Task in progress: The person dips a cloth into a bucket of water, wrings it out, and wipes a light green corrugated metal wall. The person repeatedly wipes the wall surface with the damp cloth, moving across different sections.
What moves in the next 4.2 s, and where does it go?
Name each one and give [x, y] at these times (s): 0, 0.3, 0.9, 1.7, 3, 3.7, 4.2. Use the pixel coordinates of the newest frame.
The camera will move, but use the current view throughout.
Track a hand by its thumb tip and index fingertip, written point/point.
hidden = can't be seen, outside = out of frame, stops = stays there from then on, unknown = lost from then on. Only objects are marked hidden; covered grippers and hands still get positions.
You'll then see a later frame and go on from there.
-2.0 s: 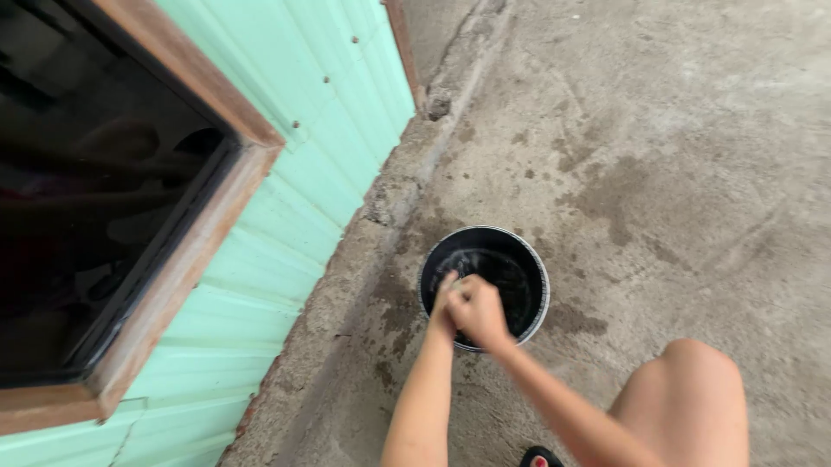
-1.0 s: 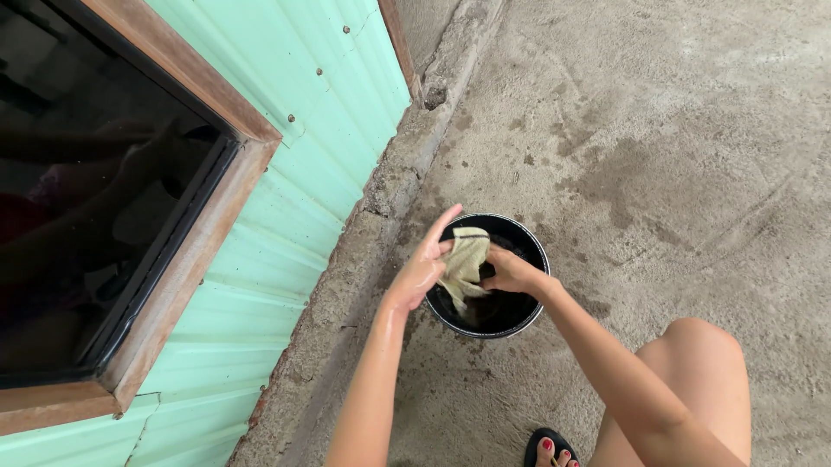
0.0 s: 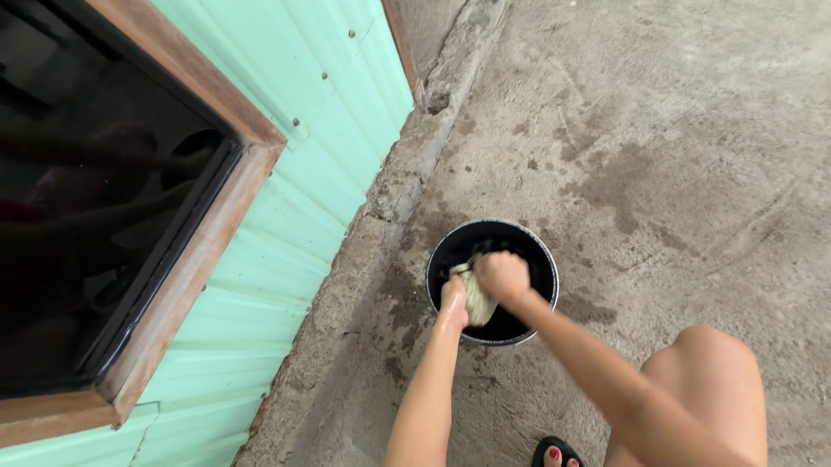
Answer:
beige cloth: [476, 296] [469, 277] [475, 268] [474, 277] [395, 305] outside [152, 452]
left hand: [455, 265]/[470, 271] [468, 314]/[465, 284] [465, 286]/[468, 266] [460, 250]/[479, 253] [367, 274]/[377, 284] outside outside
right hand: [474, 258]/[485, 272] [482, 291]/[483, 289] [487, 248]/[491, 262] [466, 250]/[472, 272] [412, 336]/[396, 307] outside [208, 430]/[154, 434]

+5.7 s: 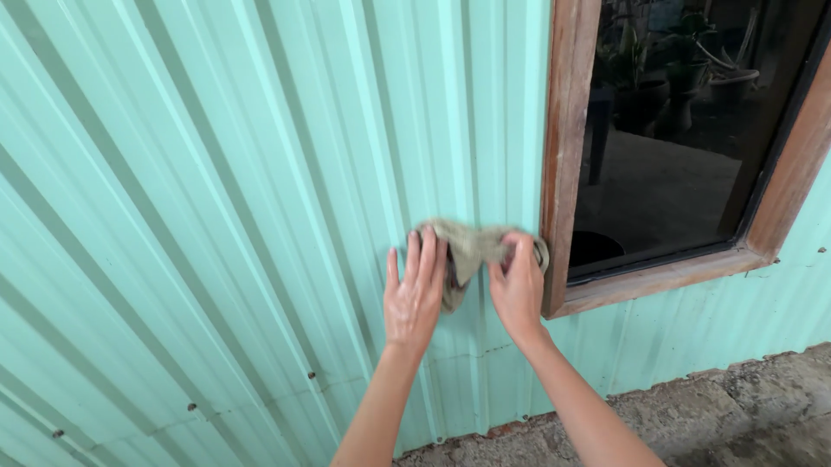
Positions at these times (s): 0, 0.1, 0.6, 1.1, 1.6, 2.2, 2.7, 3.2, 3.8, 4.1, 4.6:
beige cloth: [475, 252] [470, 246] [490, 221] [487, 43] [491, 87] [492, 321] [493, 321] [486, 343] [489, 333] [503, 367] [510, 370]
left hand: [442, 267]/[437, 229] [458, 270]/[436, 224] [473, 241]/[468, 199] [452, 96]/[444, 32] [451, 125]/[457, 74] [463, 349]/[479, 312] [458, 351]/[469, 322] [467, 376]/[466, 366] [469, 366]/[468, 348] [486, 403]/[487, 387] [493, 399]/[494, 382]
right hand: [489, 247]/[508, 226] [489, 238]/[501, 212] [495, 227]/[508, 216] [485, 78]/[501, 33] [490, 115]/[499, 88] [491, 337]/[497, 312] [503, 331]/[501, 325] [501, 346]/[502, 343] [492, 325]/[496, 319] [513, 370]/[514, 359] [523, 364]/[529, 358]

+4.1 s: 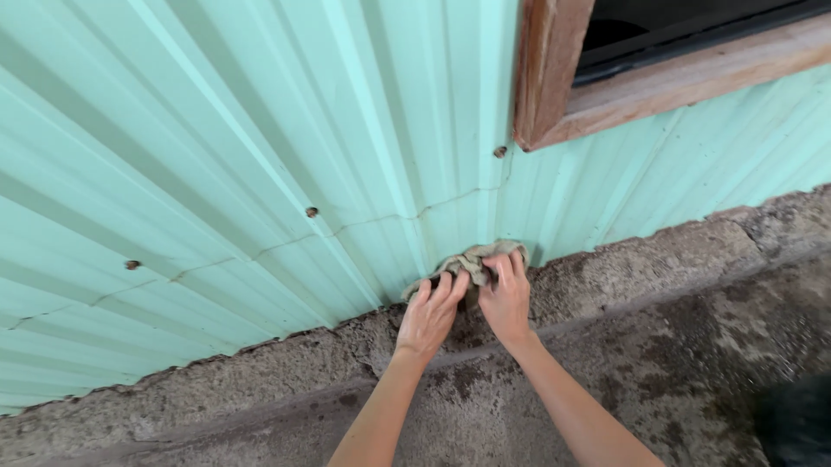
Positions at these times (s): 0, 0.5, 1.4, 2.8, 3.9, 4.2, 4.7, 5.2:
beige cloth: [473, 263] [481, 267] [392, 247] [343, 289] [356, 263] [369, 276] [409, 269] [392, 263]
left hand: [446, 301]/[450, 284] [455, 297]/[459, 278] [362, 284]/[367, 260] [329, 311]/[329, 292] [336, 292]/[338, 275] [351, 301]/[353, 281] [385, 293]/[391, 273] [356, 294]/[364, 278]
right hand: [485, 269]/[487, 259] [498, 263]/[507, 258] [407, 261]/[405, 257] [335, 297]/[342, 294] [360, 266]/[367, 264] [373, 279]/[379, 280] [426, 268]/[428, 272] [403, 268]/[405, 269]

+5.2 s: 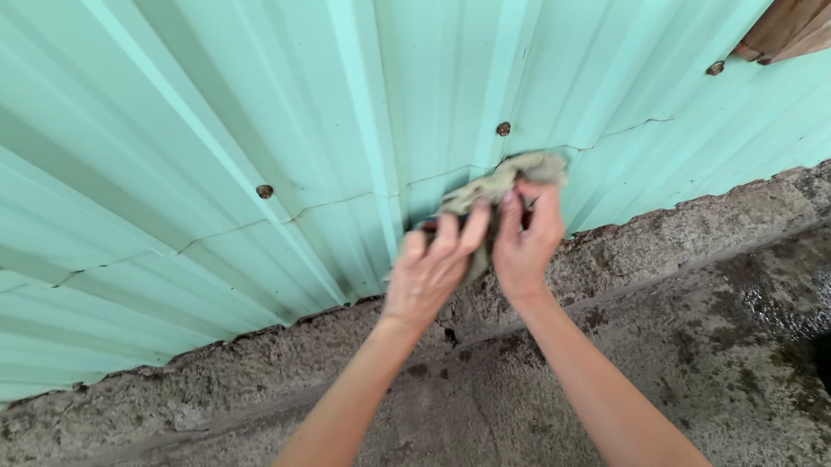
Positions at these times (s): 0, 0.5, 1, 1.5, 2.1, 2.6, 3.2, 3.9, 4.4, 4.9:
beige cloth: [493, 195] [417, 226] [400, 265] [376, 279] [364, 275] [332, 232] [271, 278] [310, 298] [285, 268] [395, 238]
left hand: [444, 235]/[458, 215] [372, 268]/[388, 246] [368, 286]/[371, 256] [337, 300]/[342, 285] [338, 298]/[344, 281] [309, 257]/[306, 233] [262, 299]/[257, 277] [300, 332]/[297, 315] [276, 312]/[266, 286] [362, 288]/[373, 262]
right hand: [509, 199]/[513, 199] [429, 231]/[433, 227] [408, 259]/[410, 254] [374, 273]/[378, 270] [365, 277]/[371, 273] [337, 235]/[339, 237] [277, 266]/[279, 268] [321, 301]/[318, 299] [289, 282]/[288, 276] [408, 245]/[415, 235]

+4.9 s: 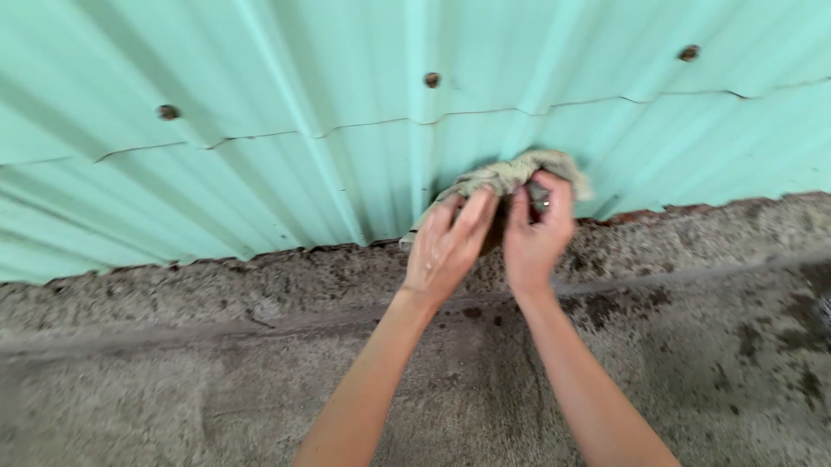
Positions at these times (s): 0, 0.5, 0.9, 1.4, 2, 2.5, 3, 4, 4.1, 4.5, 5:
beige cloth: [504, 185] [562, 206] [623, 198] [640, 191] [673, 191] [666, 194] [666, 171] [644, 118] [625, 136] [632, 131] [603, 137]
left hand: [460, 230]/[481, 204] [530, 256]/[550, 208] [520, 240]/[542, 221] [589, 230]/[584, 213] [578, 248]/[583, 235] [608, 256]/[612, 243] [627, 233]/[615, 204] [543, 244]/[544, 216] [549, 242]/[550, 217] [550, 252]/[551, 239] [535, 337]/[539, 322]
right hand: [513, 196]/[523, 186] [569, 210]/[583, 189] [616, 207]/[613, 207] [658, 193]/[656, 195] [685, 201]/[662, 200] [688, 190]/[667, 192] [661, 180]/[661, 184] [635, 160]/[625, 162] [615, 176]/[607, 182] [641, 172]/[614, 179] [590, 174]/[578, 176]

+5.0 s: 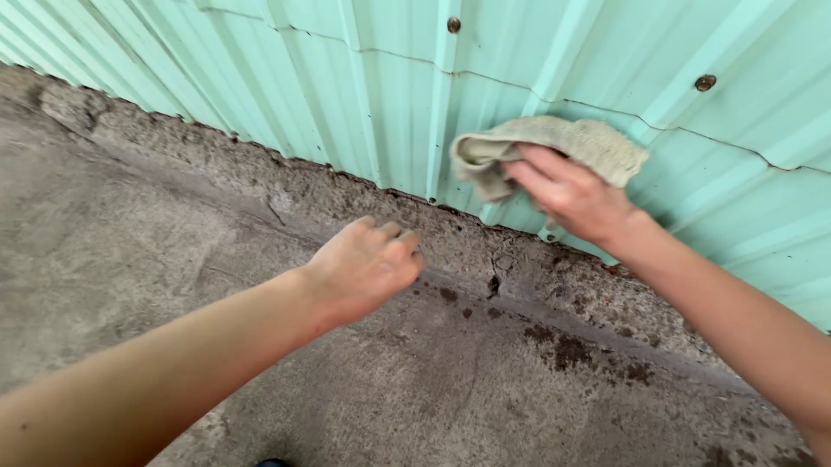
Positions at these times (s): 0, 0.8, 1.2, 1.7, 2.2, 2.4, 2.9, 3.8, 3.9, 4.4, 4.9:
beige cloth: [543, 148] [482, 57] [501, 0] outside [417, 28] outside outside [379, 58] [375, 26] outside [355, 113]
left hand: [382, 275]/[395, 268] [359, 210]/[378, 186] [360, 109]/[370, 92] outside [370, 89]/[381, 50] outside [359, 52]/outside [345, 90]/[337, 45] [365, 57]/[335, 2] outside [363, 128]/[362, 94]
right hand: [519, 178]/[507, 174] [471, 65]/[468, 22] [471, 28]/outside outside [392, 45]/outside outside [382, 38]/[379, 2] [379, 98]/[383, 75] [390, 56]/[387, 31] outside [348, 84]/[352, 62]

